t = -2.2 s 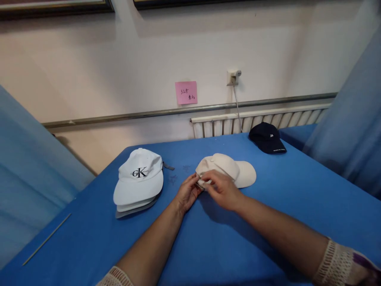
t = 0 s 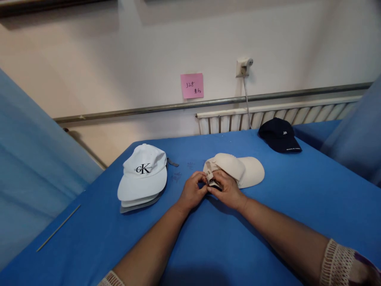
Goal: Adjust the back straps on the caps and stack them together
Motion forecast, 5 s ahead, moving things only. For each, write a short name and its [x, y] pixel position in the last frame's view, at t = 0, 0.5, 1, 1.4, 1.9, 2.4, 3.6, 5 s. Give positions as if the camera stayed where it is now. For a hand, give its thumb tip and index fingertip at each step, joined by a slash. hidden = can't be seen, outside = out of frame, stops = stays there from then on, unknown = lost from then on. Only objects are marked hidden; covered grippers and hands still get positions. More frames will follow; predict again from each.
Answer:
beige baseball cap: [233, 169] [230, 171] [230, 169] [218, 167] [224, 142] [203, 153] [142, 167] [142, 167]
navy baseball cap: [279, 135] [279, 135] [279, 135] [279, 135] [279, 135] [279, 135] [279, 135] [233, 161]
left hand: [210, 186]/[208, 186] [188, 171]/[184, 168] [212, 188]/[207, 178] [190, 170]/[188, 165] [186, 172]/[187, 169] [198, 173]/[197, 173] [225, 182]/[221, 191] [209, 177]/[208, 166]
right hand: [211, 188]/[208, 182] [207, 196]/[204, 189] [224, 181]/[218, 173] [242, 162]/[241, 166] [241, 161]/[242, 158] [214, 182]/[214, 184] [276, 153]/[286, 146] [232, 182]/[225, 174]

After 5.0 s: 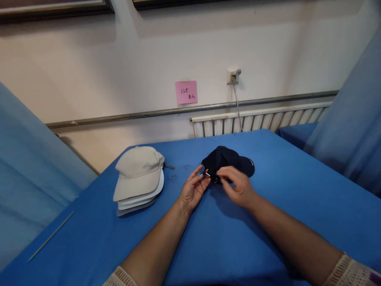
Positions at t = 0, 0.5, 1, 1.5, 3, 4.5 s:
navy baseball cap: [226, 161] [229, 166] [229, 166] [228, 165] [218, 163] [132, 138]
left hand: [204, 177]/[203, 167] [212, 182]/[212, 175] [214, 184]/[213, 185] [212, 184]/[212, 179] [185, 169]/[190, 168] [137, 163]/[132, 160]
right hand: [225, 180]/[219, 173] [216, 186]/[214, 184] [216, 188]/[213, 183] [217, 182]/[214, 178] [245, 163]/[242, 163] [220, 185]/[219, 185]

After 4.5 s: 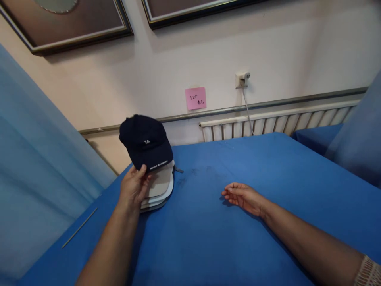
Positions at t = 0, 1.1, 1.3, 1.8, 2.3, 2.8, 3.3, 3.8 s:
navy baseball cap: [146, 143] [152, 164] stops
left hand: [149, 166]/[146, 163] [225, 159]/[223, 168] [204, 143]/[209, 160] [200, 142]/[203, 158] [201, 144]/[203, 160] [199, 145]/[203, 161] [182, 181]/[184, 182] [163, 177]/[166, 178]
right hand: [228, 190]/[227, 190] [268, 153]/[254, 165] [288, 135]/[265, 154] [255, 135]/[251, 152] [252, 136]/[249, 153] [251, 137]/[248, 153] [234, 180]/[234, 182] [234, 180]/[234, 184]

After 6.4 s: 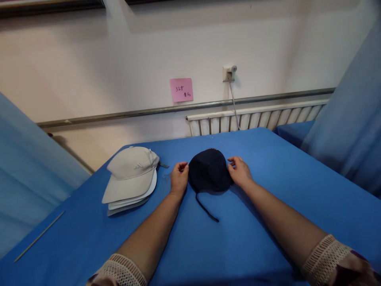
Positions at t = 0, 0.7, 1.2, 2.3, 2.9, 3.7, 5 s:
navy baseball cap: [210, 170] [210, 164] [208, 163] [202, 163] stops
left hand: [189, 165]/[187, 164] [211, 186]/[215, 182] [200, 176]/[203, 172] [209, 183]/[213, 178] [209, 182]/[211, 182] [201, 201]/[204, 195] [202, 183]/[205, 186]
right hand: [228, 165]/[227, 162] [225, 172]/[219, 168] [221, 181]/[216, 181] [211, 179]/[213, 181] [213, 186]/[210, 181] [216, 191]/[213, 188] [215, 186]/[214, 183]

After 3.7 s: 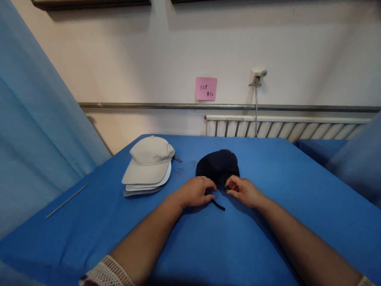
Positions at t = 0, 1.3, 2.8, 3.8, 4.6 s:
left hand: [213, 198]/[217, 194] [217, 182]/[219, 184] [218, 185]/[219, 187] [221, 188]/[222, 184] [220, 186]/[222, 183]

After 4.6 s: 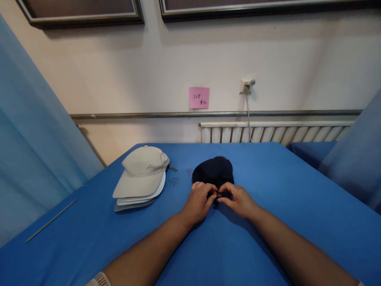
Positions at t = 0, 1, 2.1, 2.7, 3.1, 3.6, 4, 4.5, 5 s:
left hand: [216, 196]/[218, 192] [212, 188]/[211, 186] [217, 194]/[216, 191] [216, 193]/[214, 191] [214, 194]/[212, 192] [217, 195]/[218, 186] stops
right hand: [219, 199]/[219, 194] [224, 187]/[223, 190] [222, 185]/[226, 191] [227, 183]/[231, 187] [226, 182]/[229, 187] [225, 182]/[229, 187] [229, 178]/[229, 184] [231, 177]/[231, 182] [229, 180]/[231, 184]

